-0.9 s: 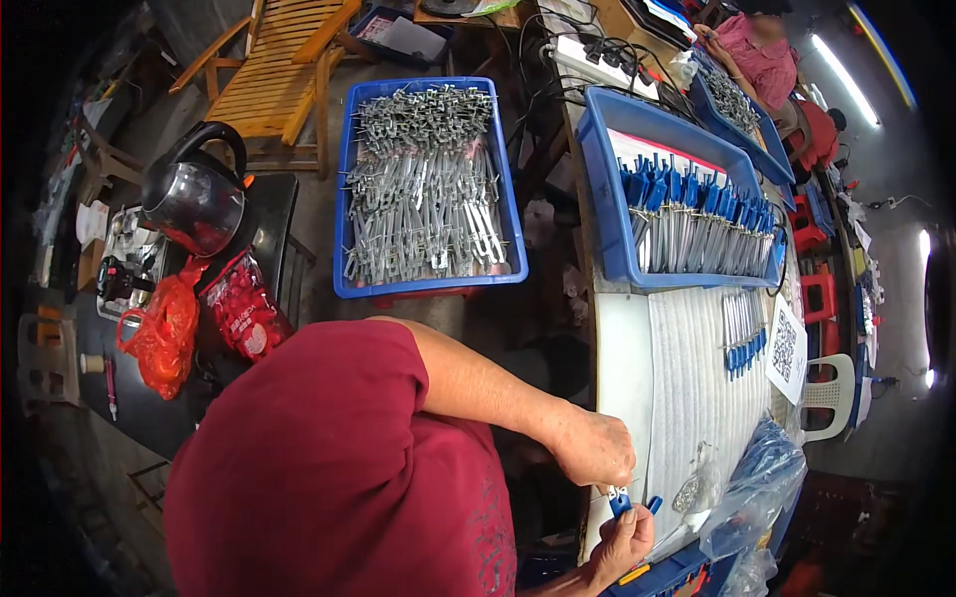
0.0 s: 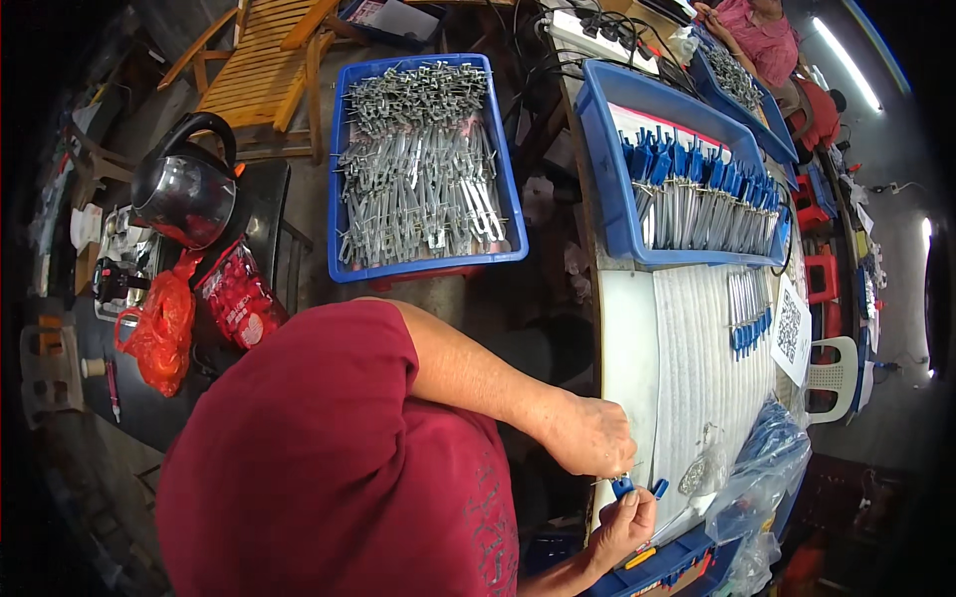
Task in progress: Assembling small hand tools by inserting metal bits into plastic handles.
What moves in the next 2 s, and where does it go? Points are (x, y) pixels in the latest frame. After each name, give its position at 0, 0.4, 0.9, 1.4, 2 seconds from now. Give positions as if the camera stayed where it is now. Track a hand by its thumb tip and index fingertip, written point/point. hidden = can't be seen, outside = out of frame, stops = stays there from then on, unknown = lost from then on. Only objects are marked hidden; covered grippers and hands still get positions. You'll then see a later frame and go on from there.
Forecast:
blue plastic handle: (623, 488) (612, 495) (616, 493) (615, 492) (601, 476)
metal tool insert: (621, 476) (607, 480) (612, 480) (613, 479) (597, 459)
left hand: (596, 468)/(600, 457) (590, 473)/(592, 461) (595, 472)/(599, 461) (590, 466)/(594, 460) (581, 454)/(594, 447)
right hand: (636, 492)/(625, 496) (626, 499)/(615, 503) (629, 499)/(619, 502) (625, 500)/(618, 499) (621, 483)/(606, 478)

